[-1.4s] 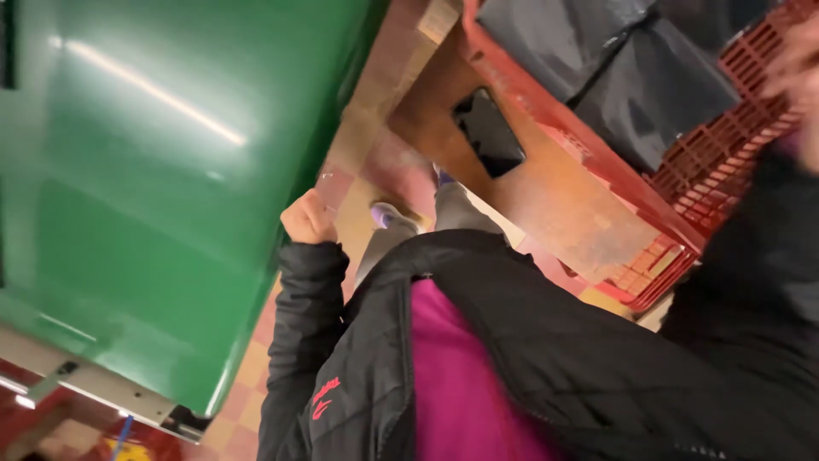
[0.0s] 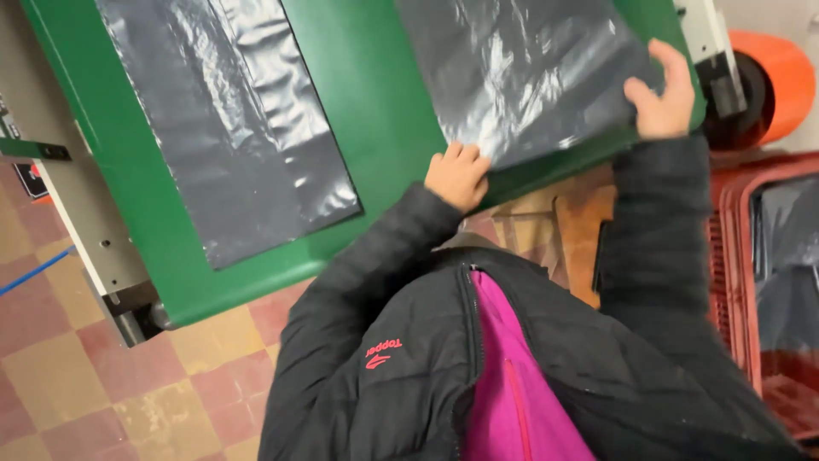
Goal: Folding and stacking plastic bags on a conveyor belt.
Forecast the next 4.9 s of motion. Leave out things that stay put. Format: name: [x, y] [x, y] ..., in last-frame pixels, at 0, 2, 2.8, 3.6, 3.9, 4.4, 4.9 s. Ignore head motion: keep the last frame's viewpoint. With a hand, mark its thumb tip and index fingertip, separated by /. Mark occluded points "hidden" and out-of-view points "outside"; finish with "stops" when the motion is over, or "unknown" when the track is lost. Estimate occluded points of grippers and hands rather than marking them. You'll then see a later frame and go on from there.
dark gray plastic bag: [527, 61] [485, 41] [509, 73] [613, 37] stops
dark gray plastic bag: [230, 109] [230, 109] [230, 109] [293, 86] [288, 91] [308, 63] [281, 61]
left hand: [482, 179]/[481, 170] [416, 74]/[393, 43] [479, 57]/[458, 57] [367, 168]/[356, 152] [285, 202]/[286, 192] [220, 15]/[211, 17] [229, 48]/[281, 43]
right hand: [632, 82]/[647, 55] [564, 31]/[564, 23] [536, 86]/[534, 82] [389, 157]/[375, 147] [434, 155]/[430, 150] outside outside

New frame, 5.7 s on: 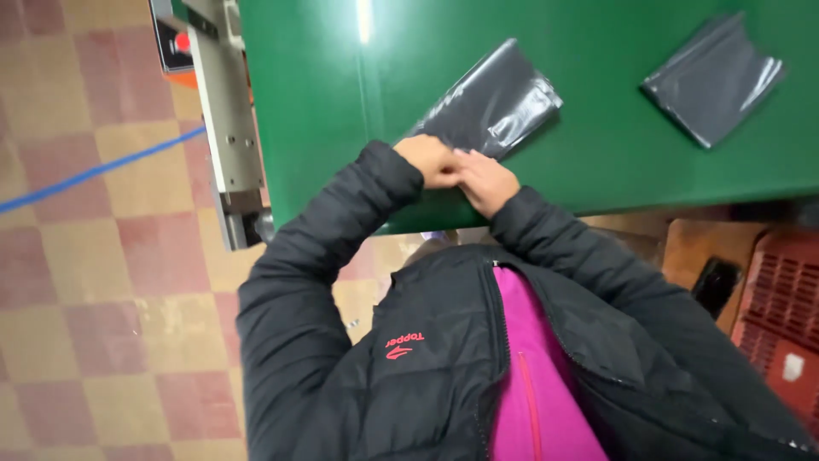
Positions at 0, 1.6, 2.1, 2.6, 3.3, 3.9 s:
dark gray plastic bag: [484, 113] [692, 69] outside outside hidden hidden
left hand: [450, 165]/[444, 160] [664, 49]/[665, 32] outside [660, 138]/[647, 136] [614, 134]/[587, 149] [605, 144]/[588, 145]
right hand: [462, 178]/[453, 166] [693, 58]/[768, 1] outside [786, 271]/[796, 280] outside [694, 136]/[709, 116]

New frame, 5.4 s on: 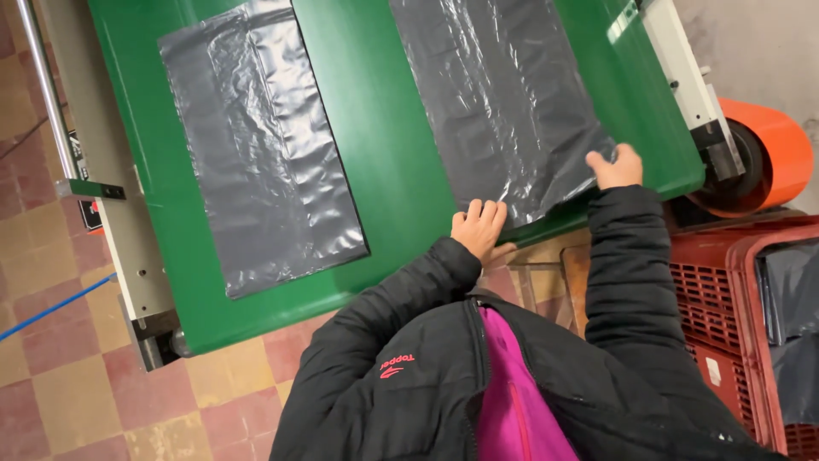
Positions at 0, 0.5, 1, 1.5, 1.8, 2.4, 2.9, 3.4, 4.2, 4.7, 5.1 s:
dark gray plastic bag: [502, 90] [486, 153] [465, 144] [473, 142] [471, 156] [492, 149] [491, 159] [513, 114] stops
dark gray plastic bag: [262, 143] [262, 143] [262, 143] [262, 143] [262, 143] [262, 143] [262, 143] [223, 229] [270, 168] [298, 131] [271, 105]
left hand: [509, 246]/[504, 202] [437, 253]/[440, 244] [386, 105]/[375, 102] [462, 156]/[454, 139] [364, 134]/[419, 134] [434, 201]/[432, 198] [459, 153]/[445, 154] [380, 258]/[343, 223] [292, 233]/[292, 223] [264, 105]/[255, 106] [296, 121]/[312, 117]
right hand: [589, 155]/[606, 151] [642, 230]/[613, 213] [512, 83]/[531, 62] [495, 94]/[503, 69] [520, 145]/[517, 140] [483, 196]/[476, 176] [511, 182]/[504, 169] [413, 249]/[406, 225] [449, 192]/[449, 184] [363, 66]/[360, 44] [351, 78]/[345, 65]

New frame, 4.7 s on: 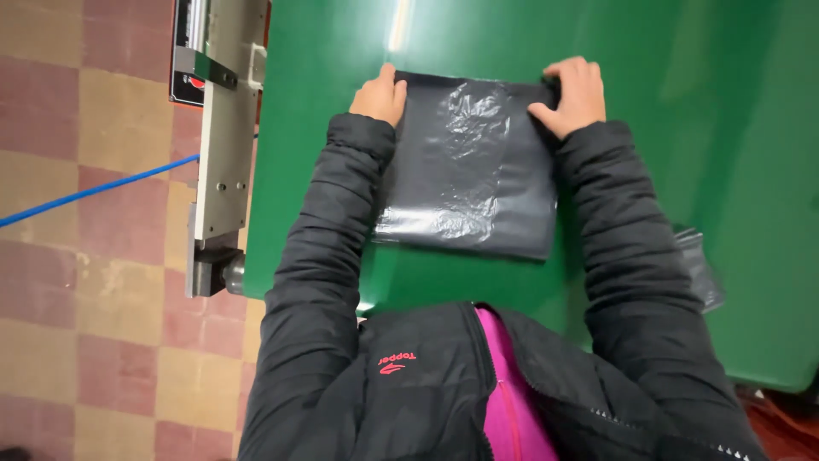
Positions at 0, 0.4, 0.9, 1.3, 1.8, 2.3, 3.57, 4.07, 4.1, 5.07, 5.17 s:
dark gray plastic bag: [470, 166] [476, 148] [471, 203] [505, 202] [525, 189] [720, 247] hidden [780, 369] [784, 371] hidden hidden
left hand: [403, 81]/[390, 75] [453, 137]/[458, 128] [399, 209]/[374, 164] [450, 233]/[446, 226] [493, 156]/[472, 147] [667, 187]/[654, 179] [692, 308]/[719, 300] [630, 289]/[651, 278] [628, 288]/[649, 278] [603, 271]/[580, 279] [602, 268]/[581, 277]
right hand: [539, 100]/[552, 78] [521, 108]/[524, 92] [507, 219]/[504, 215] [453, 245]/[452, 238] [515, 197]/[511, 191] [691, 222]/[729, 232] unknown

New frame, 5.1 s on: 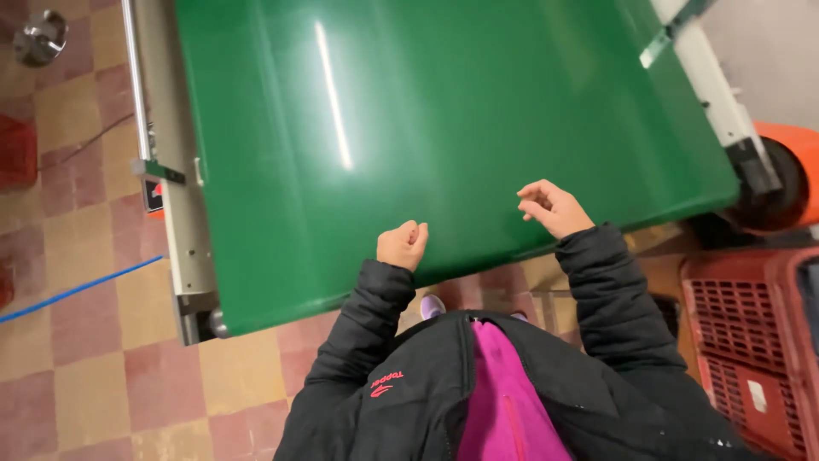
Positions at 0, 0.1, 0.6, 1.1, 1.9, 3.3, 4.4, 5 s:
dark gray plastic bag: hidden hidden hidden [525, 99] [532, 142] [478, 150] [504, 185] [549, 217]
left hand: [426, 225]/[411, 242] [426, 224]/[412, 240] [469, 239]/[459, 234] [517, 251]/[516, 216] [505, 237]/[501, 227] [465, 146]/[465, 137] [476, 181]/[478, 197] [413, 233]/[394, 221]
right hand: [524, 205]/[522, 198] [532, 198]/[531, 191] [598, 184]/[612, 171] [607, 165]/[637, 148] [620, 161]/[623, 144] unknown

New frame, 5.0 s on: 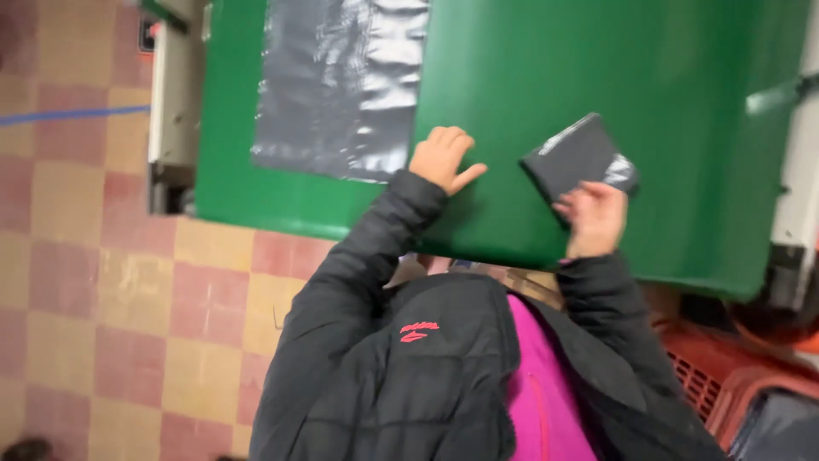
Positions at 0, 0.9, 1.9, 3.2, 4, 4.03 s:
dark gray plastic bag: [343, 70] [416, 120] [413, 129] [457, 148] [609, 147] [614, 146]
left hand: [482, 167]/[466, 145] [330, 230]/[336, 220] [383, 78]/[370, 55] [417, 117]/[420, 151] [609, 113]/[596, 103] [618, 110]/[606, 97]
right hand: [580, 192]/[586, 183] [459, 235]/[460, 226] [461, 77]/[476, 52] [444, 201]/[439, 186] [652, 147]/[687, 149] [662, 145]/[691, 149]

